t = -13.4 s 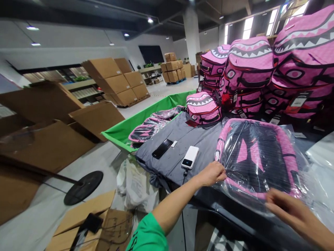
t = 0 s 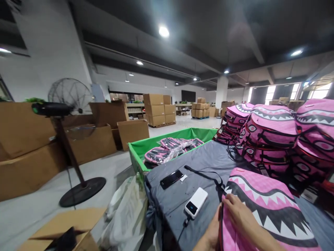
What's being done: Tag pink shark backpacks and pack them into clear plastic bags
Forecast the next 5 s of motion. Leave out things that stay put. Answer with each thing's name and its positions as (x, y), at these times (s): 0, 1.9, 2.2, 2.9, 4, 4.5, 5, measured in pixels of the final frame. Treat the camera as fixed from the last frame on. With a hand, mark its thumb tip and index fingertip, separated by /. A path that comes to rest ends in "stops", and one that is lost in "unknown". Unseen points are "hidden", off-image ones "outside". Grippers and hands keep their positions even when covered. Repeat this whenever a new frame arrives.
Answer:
pink shark backpack: (264, 213) outside outside outside (272, 246) outside outside
left hand: (225, 207)/(229, 203) outside outside (245, 242)/(241, 243) outside outside outside

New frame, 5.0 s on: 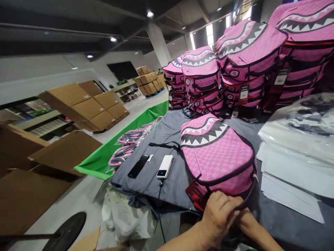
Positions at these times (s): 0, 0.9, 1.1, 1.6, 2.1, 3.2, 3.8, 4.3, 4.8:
pink shark backpack: (217, 157) (207, 159) stops
white tissue paper strip: (291, 197) (287, 193) (288, 195) (284, 199) (244, 241) (218, 212) (230, 220) (224, 206) (219, 215)
left hand: (239, 210)/(239, 204) (226, 214)/(223, 216) (232, 225)/(234, 212) (286, 211)/(273, 195) outside/(238, 239) (225, 221)/(220, 212) (225, 224)/(221, 214) (222, 222)/(224, 213) (220, 226)/(223, 212)

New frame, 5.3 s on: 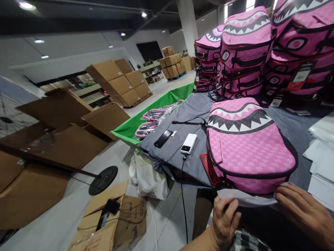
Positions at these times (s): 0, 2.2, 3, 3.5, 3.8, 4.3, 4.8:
pink shark backpack: (248, 146) (282, 123) (265, 129) (256, 127) (250, 133) stops
white tissue paper strip: (246, 199) (297, 131) (277, 137) (258, 155) (251, 177) (252, 178) (254, 183)
left hand: (235, 214)/(236, 200) (256, 146)/(241, 125) (238, 127)/(233, 133) (233, 155)/(229, 158) (237, 180)/(232, 177) (240, 180)/(234, 172) (240, 180)/(236, 184)
right hand: (283, 204)/(274, 198) (327, 136)/outside (305, 141)/(305, 135) (288, 156)/(281, 158) (276, 176)/(270, 177) (273, 174)/(267, 177) (274, 172)/(270, 181)

